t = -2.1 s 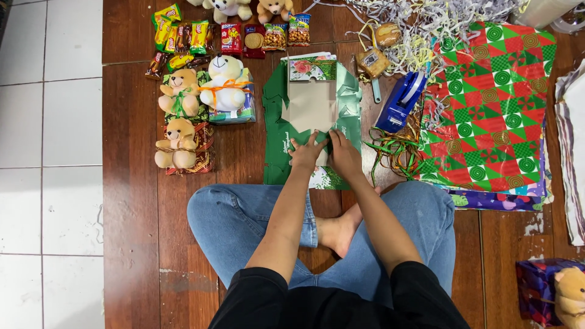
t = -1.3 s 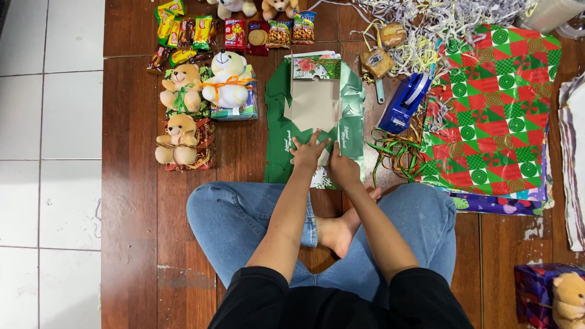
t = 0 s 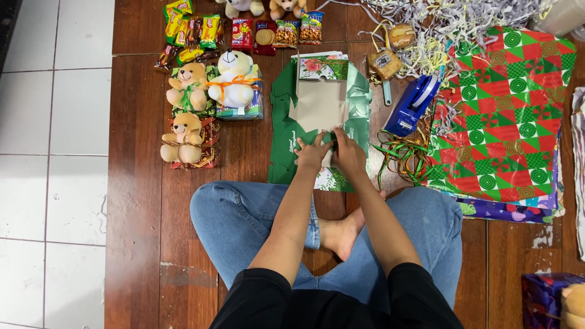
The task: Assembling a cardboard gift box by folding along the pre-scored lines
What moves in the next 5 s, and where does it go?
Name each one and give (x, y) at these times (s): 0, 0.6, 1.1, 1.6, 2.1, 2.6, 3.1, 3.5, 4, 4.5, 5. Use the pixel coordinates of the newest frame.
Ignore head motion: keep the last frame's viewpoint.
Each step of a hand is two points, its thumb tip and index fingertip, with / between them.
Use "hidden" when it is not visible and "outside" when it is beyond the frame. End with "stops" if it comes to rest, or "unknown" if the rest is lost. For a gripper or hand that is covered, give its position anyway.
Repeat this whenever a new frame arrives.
left hand: (318, 170)/(331, 142) (317, 170)/(332, 142) (316, 169)/(331, 136) (322, 166)/(324, 132) (304, 154)/(303, 131) (304, 154)/(304, 131) (312, 156)/(304, 132) (308, 153)/(305, 131) (306, 161)/(305, 143) (308, 173)/(306, 165) (317, 153)/(307, 137)
right hand: (337, 149)/(335, 127) (335, 161)/(340, 149) (325, 153)/(328, 146) (327, 158)/(323, 141) (327, 156)/(318, 143) (325, 157)/(315, 142) (321, 151)/(316, 141) stops

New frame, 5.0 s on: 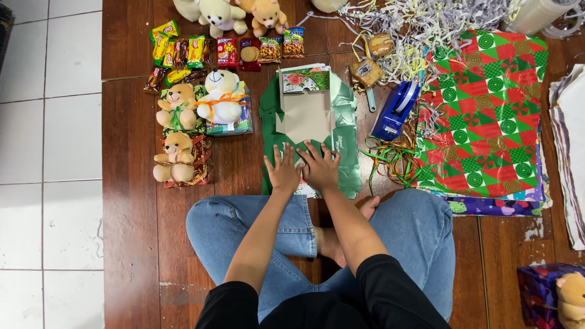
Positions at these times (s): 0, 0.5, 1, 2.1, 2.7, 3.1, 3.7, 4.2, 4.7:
green floral cardboard gift box: (306, 122) (304, 122) (303, 123) (302, 123) (303, 123) (303, 124) (305, 123) (305, 125) (296, 159)
left hand: (302, 165)/(291, 149) (298, 180)/(293, 165) (296, 178)/(293, 167) (295, 169)/(290, 166) (294, 170)/(290, 166) (292, 172)/(290, 167) (293, 171)/(290, 168) (294, 174)/(282, 155) (250, 157)/(243, 142)
right hand: (307, 164)/(298, 150) (307, 165)/(297, 152) (314, 171)/(310, 149) (297, 174)/(319, 162) (319, 169)/(321, 163) (304, 170)/(318, 159) (326, 169)/(329, 159) (320, 173)/(333, 154) (353, 162)/(362, 141)

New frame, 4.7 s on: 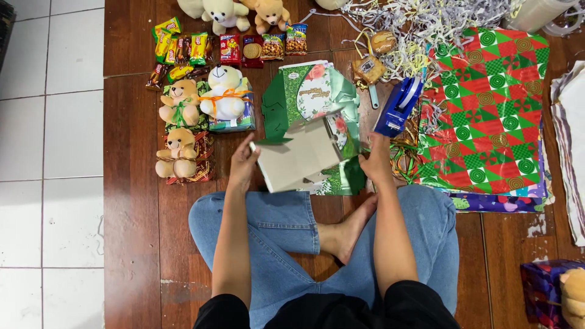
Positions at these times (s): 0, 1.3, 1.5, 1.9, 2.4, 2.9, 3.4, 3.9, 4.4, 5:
green floral cardboard gift box: (303, 152) (298, 139) (298, 139) (300, 140) (297, 138) (294, 139) (293, 139) (293, 136) (299, 134) (300, 133)
left hand: (258, 148)/(251, 134) (307, 169)/(309, 164) (308, 167)/(309, 164) (314, 159)/(316, 157) (316, 157)/(319, 154) (317, 161)/(318, 154) (282, 172)/(285, 168) (297, 164)/(300, 169) (306, 155)/(311, 158) (309, 157)/(311, 158)
right hand: (360, 154)/(370, 134) (340, 156)/(349, 145) (348, 158)/(358, 139) (352, 157)/(354, 154) (333, 155)/(333, 154) (326, 156)/(324, 159) (323, 161)/(325, 150) (328, 155)/(323, 153) (324, 165)/(325, 154) (327, 159)/(326, 157)

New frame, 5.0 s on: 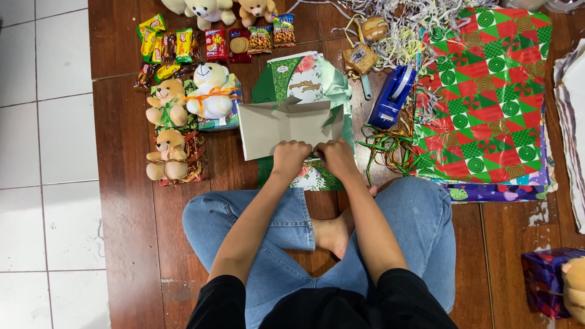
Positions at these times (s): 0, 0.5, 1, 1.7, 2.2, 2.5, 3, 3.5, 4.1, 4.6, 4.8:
left hand: (302, 154)/(304, 155) (301, 152)/(300, 154) (301, 152)/(306, 158) (308, 144)/(314, 148) (307, 149)/(312, 150) (303, 171)/(286, 162) (288, 162)/(282, 154) (290, 162)/(284, 154) (286, 160)/(290, 158) (289, 160)/(286, 158) (290, 164)/(290, 162)
right hand: (320, 155)/(319, 153) (317, 152)/(319, 152) (319, 155)/(319, 152) (324, 153)/(325, 158) (318, 158)/(323, 159) (309, 147)/(308, 147) (295, 157)/(299, 153) (298, 157)/(298, 151) (290, 170)/(299, 157) (291, 165)/(297, 153) (292, 167)/(288, 159)

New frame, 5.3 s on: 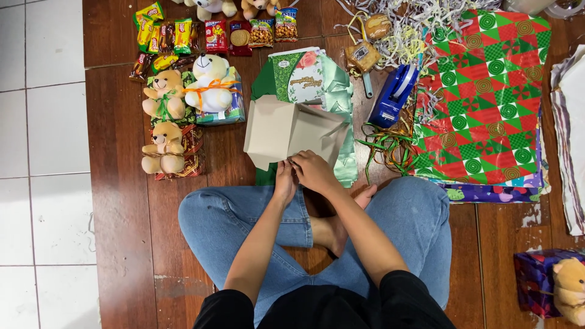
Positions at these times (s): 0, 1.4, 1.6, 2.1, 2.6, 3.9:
green floral cardboard gift box: (295, 133) (304, 133) (302, 133) (303, 129) (308, 122) (312, 111)
left hand: (287, 160)/(287, 154) (295, 163)/(280, 147) (295, 161)/(279, 145) (291, 157)/(278, 143) (289, 157)/(285, 144) (298, 159)/(293, 147)
right hand: (295, 167)/(292, 163) (339, 137)/(346, 117) (338, 137)/(344, 122) (335, 140)/(340, 130) (349, 136)/(351, 128) (313, 156)/(305, 145)

